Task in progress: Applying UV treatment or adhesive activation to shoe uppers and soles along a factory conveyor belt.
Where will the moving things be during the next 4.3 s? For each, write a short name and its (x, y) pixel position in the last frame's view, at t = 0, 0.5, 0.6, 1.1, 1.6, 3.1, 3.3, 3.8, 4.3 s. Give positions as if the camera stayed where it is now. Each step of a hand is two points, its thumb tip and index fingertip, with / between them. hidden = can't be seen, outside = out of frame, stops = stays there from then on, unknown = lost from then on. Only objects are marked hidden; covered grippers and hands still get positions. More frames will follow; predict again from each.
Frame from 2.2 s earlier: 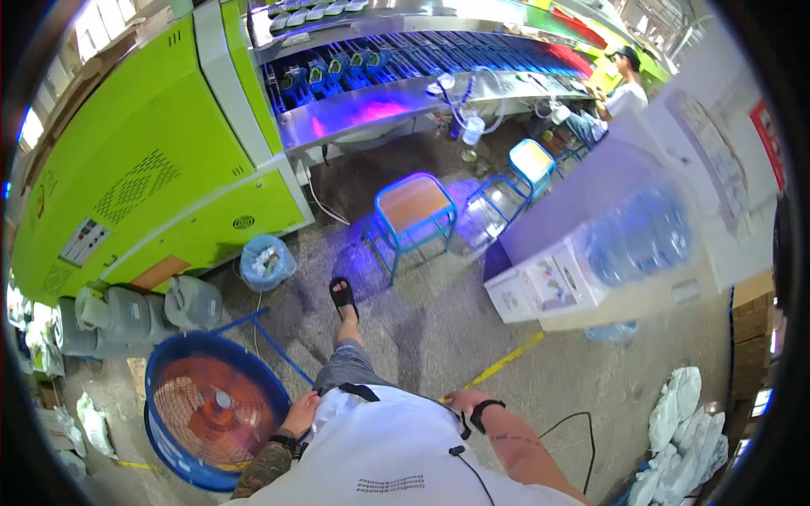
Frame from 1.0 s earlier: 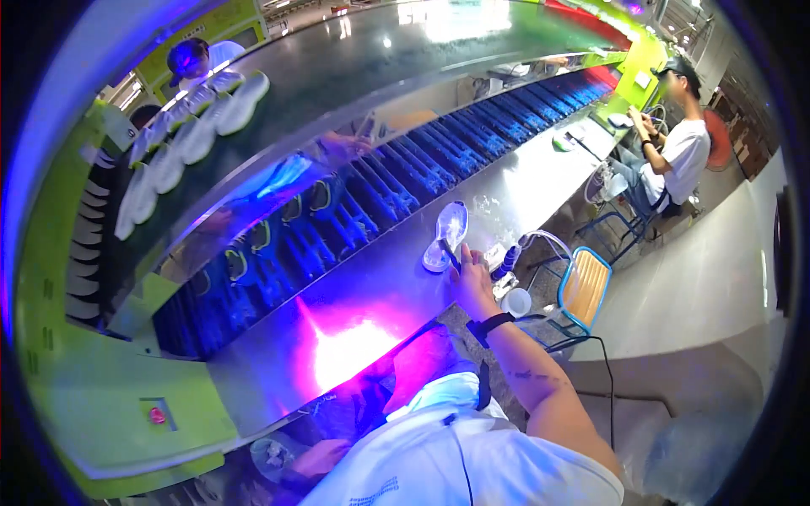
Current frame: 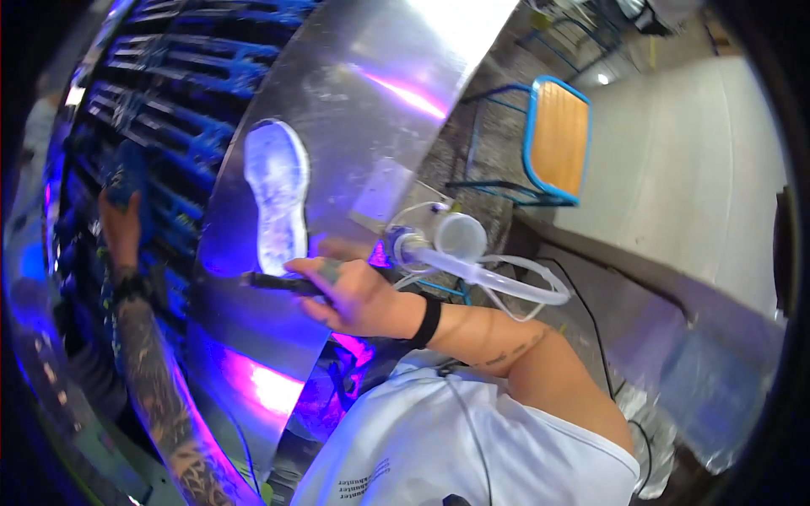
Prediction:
black-handled adhesive brush: (285, 283) (227, 335) (215, 345) (251, 402) outside outside outside outside outside
blue shoe upper with yellow-green collar: (127, 180) (129, 202) stops
blue shoe upper with yellow-green collar: (120, 215) (115, 192) (128, 204) (250, 380) (245, 457) (250, 487) (251, 488) (255, 487) (245, 489)
left hand: (134, 188)/(106, 187) (129, 223)/(107, 213) (141, 215)/(117, 208) (258, 404)/(226, 379) (263, 448)/(224, 453) (259, 491)/(254, 504) (257, 492)/(252, 504) (257, 485)/(248, 501) (244, 483)/(232, 496)
right hand: (306, 296)/(296, 261) (320, 287)/(319, 266) (322, 279)/(319, 256) (325, 288)/(314, 256) (309, 397)/(297, 372) (246, 460)/(223, 440) (256, 460)/(234, 444) (272, 452)/(250, 434) (276, 473)/(250, 461)

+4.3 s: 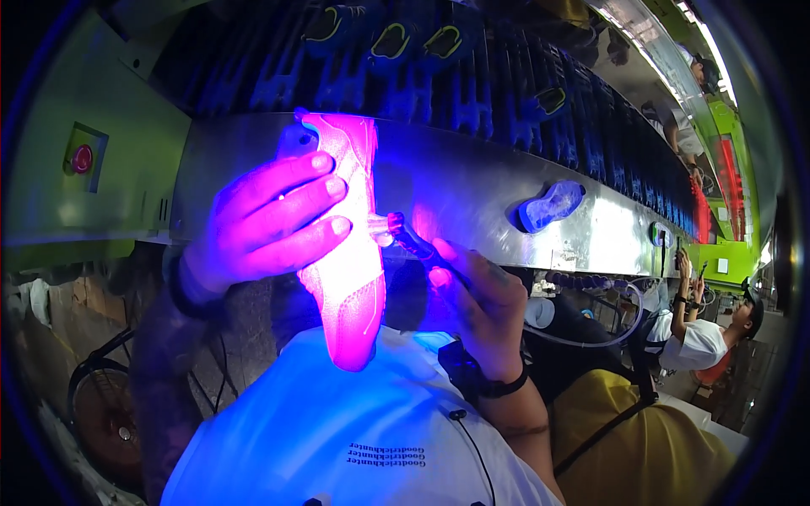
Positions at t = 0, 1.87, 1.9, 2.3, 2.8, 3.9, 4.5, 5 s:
black-handled adhesive brush: (415, 242) (446, 229) (446, 228) (448, 209) (439, 237) (420, 243) (430, 236) (433, 219)
blue shoe upper with yellow-green collar: (344, 240) (357, 246) (357, 249) (368, 252) (361, 240) (346, 221) (336, 200) (345, 215)
left hand: (320, 234)/(338, 223) (330, 301)/(332, 211) (330, 307)/(332, 216) (355, 325)/(365, 243) (365, 306)/(369, 215) (344, 245)/(326, 174) (303, 177)/(300, 150) (297, 216)/(319, 187)
right hand: (434, 278)/(438, 242) (474, 269)/(477, 233) (474, 269)/(477, 233) (467, 254)/(475, 220) (446, 276)/(457, 243) (440, 280)/(444, 249) (462, 274)/(461, 250) (482, 252)/(479, 224)

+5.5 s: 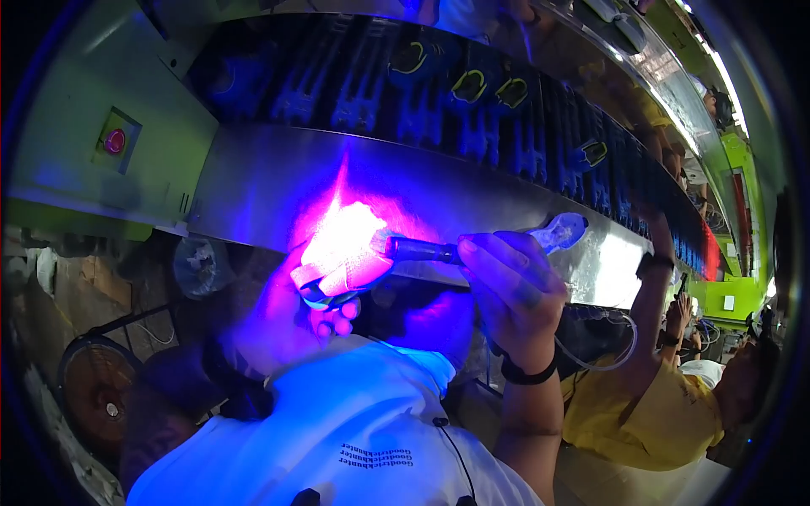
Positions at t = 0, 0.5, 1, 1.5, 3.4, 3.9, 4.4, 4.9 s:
black-handled adhesive brush: (421, 250) (422, 267) (452, 258) (530, 235) (451, 224) (413, 219) (419, 206) (396, 244)
blue shoe upper with yellow-green collar: (342, 253) (349, 270) (381, 258) (600, 144) (580, 160) stops
blue shoe upper with yellow-green collar: (468, 86) (468, 86) (468, 86) hidden (287, 220) (330, 273) (327, 266) (327, 255)
left hand: (301, 239)/(355, 268) (313, 268)/(359, 296) (344, 243)/(390, 273) (566, 135)/(565, 100) (318, 270)/(314, 205) (301, 275)/(308, 271) (303, 280)/(313, 291) (306, 255)/(317, 258)
right hand: (468, 270)/(465, 247) (455, 286)/(456, 265) (462, 282)/(466, 259) (525, 255)/(529, 246) (455, 259)/(469, 224) (426, 262)/(441, 225) (434, 247)/(446, 210) (403, 284)/(416, 248)

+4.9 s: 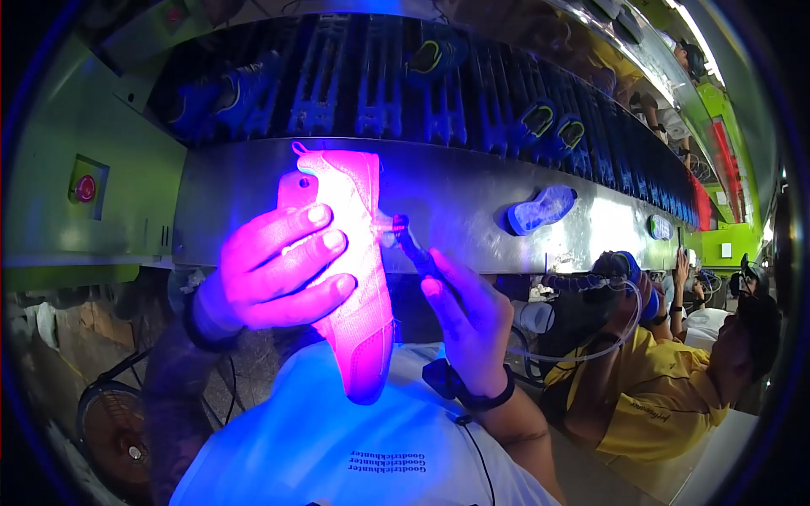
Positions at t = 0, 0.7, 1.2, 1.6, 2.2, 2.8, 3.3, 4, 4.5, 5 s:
black-handled adhesive brush: (414, 248) (410, 265) (414, 264) (422, 256) (409, 240) (402, 226) (401, 244) (396, 221) (392, 235) (368, 241)
blue shoe upper with yellow-green collar: (348, 268) (338, 266) (336, 241) (339, 218) (326, 238) (329, 246) (324, 239) (323, 250) (319, 241) (295, 226)
left hand: (330, 273)/(348, 277) (316, 262)/(331, 255) (309, 230)/(322, 190) (315, 231)/(321, 167) (303, 279)/(309, 200) (331, 311)/(344, 237) (330, 294)/(341, 225) (321, 305)/(312, 215) (315, 271)/(309, 202) (292, 228)/(289, 182)
right hand: (425, 285)/(433, 249) (427, 300)/(431, 265) (438, 306)/(441, 267) (443, 296)/(448, 261) (440, 274)/(439, 238) (418, 267)/(425, 231) (412, 280)/(421, 250) (408, 259)/(415, 222) (411, 270)/(414, 239) (394, 275)/(391, 243)

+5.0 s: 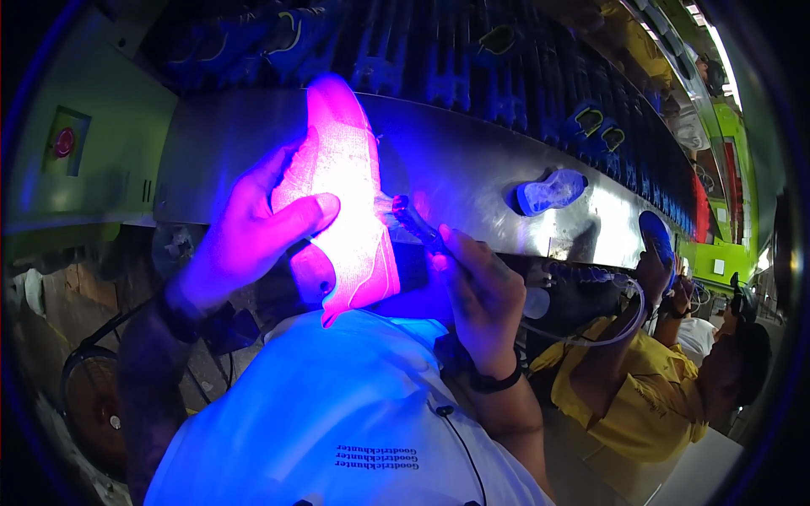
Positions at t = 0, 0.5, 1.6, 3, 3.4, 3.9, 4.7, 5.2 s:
black-handled adhesive brush: (415, 223) (428, 224) (440, 195) (419, 217) (484, 187) (489, 181) (488, 141) (422, 178)
blue shoe upper with yellow-green collar: (338, 202) (331, 179) (347, 215) (355, 213) (446, 186) (447, 193) (215, 424) (274, 227)
left hand: (331, 203)/(321, 143) (303, 149)/(317, 129) (284, 190)/(347, 208) (311, 210)/(355, 226) (395, 197)/(428, 219) (381, 197)/(423, 233) (249, 241)/(256, 331) (266, 197)/(268, 235)
right hand: (441, 264)/(445, 229) (456, 262)/(458, 232) (492, 224)/(494, 192) (434, 238)/(442, 212) (488, 205)/(491, 187) (494, 206)/(496, 190) (490, 229)/(551, 159) (433, 235)/(469, 191)

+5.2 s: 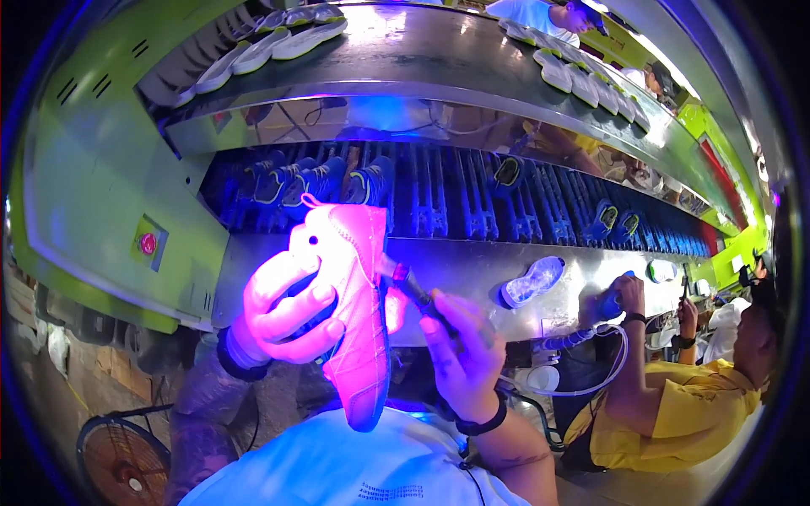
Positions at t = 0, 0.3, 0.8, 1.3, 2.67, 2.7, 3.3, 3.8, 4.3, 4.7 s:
black-handled adhesive brush: (415, 292) (473, 284) (498, 293) (501, 289) (382, 266) (384, 268) (382, 315) (376, 319) (382, 332) (383, 331)
blue shoe upper with yellow-green collar: (352, 304) (463, 246) (556, 195) (558, 205) stops
blue shoe upper with yellow-green collar: (368, 183) (368, 183) (368, 183) (360, 191) (314, 330) (314, 330) (317, 314) (310, 319) (306, 306) (306, 292)
left hand: (331, 310)/(339, 321) (400, 273)/(411, 222) (547, 210)/(541, 180) (369, 195)/(346, 188) (316, 353)/(326, 357) (315, 352)/(325, 356) (314, 326)/(319, 323) (309, 325)/(312, 322) (302, 297)/(309, 280) (305, 300)/(302, 251)
right hand: (427, 323)/(440, 294) (476, 303)/(481, 290) (496, 309)/(499, 300) (502, 306)/(503, 295) (403, 294)/(409, 266) (404, 295)/(410, 268) (394, 347)/(399, 319) (393, 343)/(395, 315) (403, 363)/(402, 332) (401, 359)/(398, 330)

